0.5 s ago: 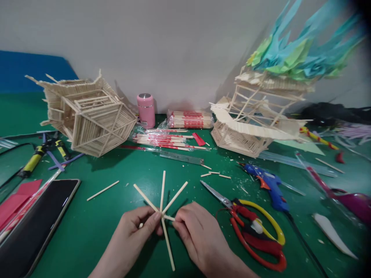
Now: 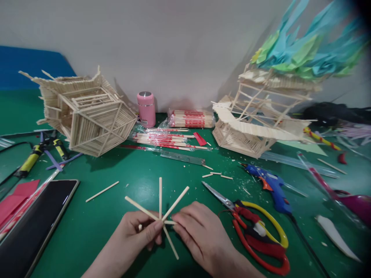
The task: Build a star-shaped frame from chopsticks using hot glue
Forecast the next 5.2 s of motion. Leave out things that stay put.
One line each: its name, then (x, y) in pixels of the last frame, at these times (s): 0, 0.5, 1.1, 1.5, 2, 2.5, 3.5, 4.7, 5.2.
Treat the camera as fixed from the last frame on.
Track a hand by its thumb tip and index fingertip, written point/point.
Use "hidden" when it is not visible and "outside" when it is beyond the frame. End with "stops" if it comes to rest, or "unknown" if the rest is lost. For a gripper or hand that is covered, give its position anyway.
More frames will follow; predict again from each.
left hand: (166, 219)/(168, 230) (164, 221)/(164, 235) (166, 225)/(166, 240) (168, 228)/(169, 242) (168, 224)/(167, 239) (166, 220)/(162, 239) (163, 213)/(163, 225) (164, 216)/(155, 238) (165, 213)/(156, 240)
right hand: (177, 224)/(172, 222) (168, 224)/(161, 231) (169, 227)/(160, 236) (168, 227)/(158, 237) (168, 222)/(166, 235) (169, 224)/(168, 233) (166, 205)/(161, 213) (169, 220)/(162, 217) (174, 219)/(167, 214)

